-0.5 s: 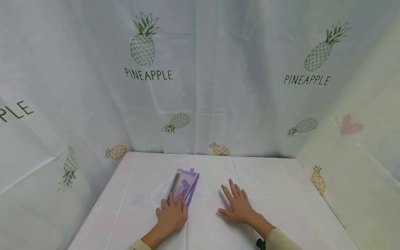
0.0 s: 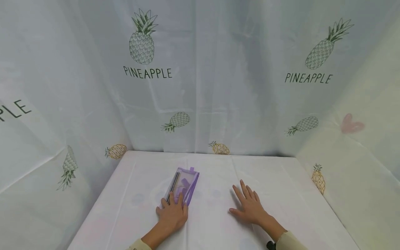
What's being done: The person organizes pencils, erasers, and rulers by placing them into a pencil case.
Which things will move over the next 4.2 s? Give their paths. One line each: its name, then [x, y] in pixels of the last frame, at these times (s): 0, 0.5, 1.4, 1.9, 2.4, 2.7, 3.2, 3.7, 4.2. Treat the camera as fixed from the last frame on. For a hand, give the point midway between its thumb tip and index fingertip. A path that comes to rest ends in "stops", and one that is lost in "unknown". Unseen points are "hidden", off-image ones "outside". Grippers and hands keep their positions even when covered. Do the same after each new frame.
clear plastic protractor: [244, 206] [244, 206] [241, 208] [234, 206] [221, 196] [207, 193] [191, 189] [184, 189] hidden
right hand: [233, 200] [246, 204] [247, 210] [243, 209] [227, 200] [212, 198] [194, 194] [187, 196] [191, 197]

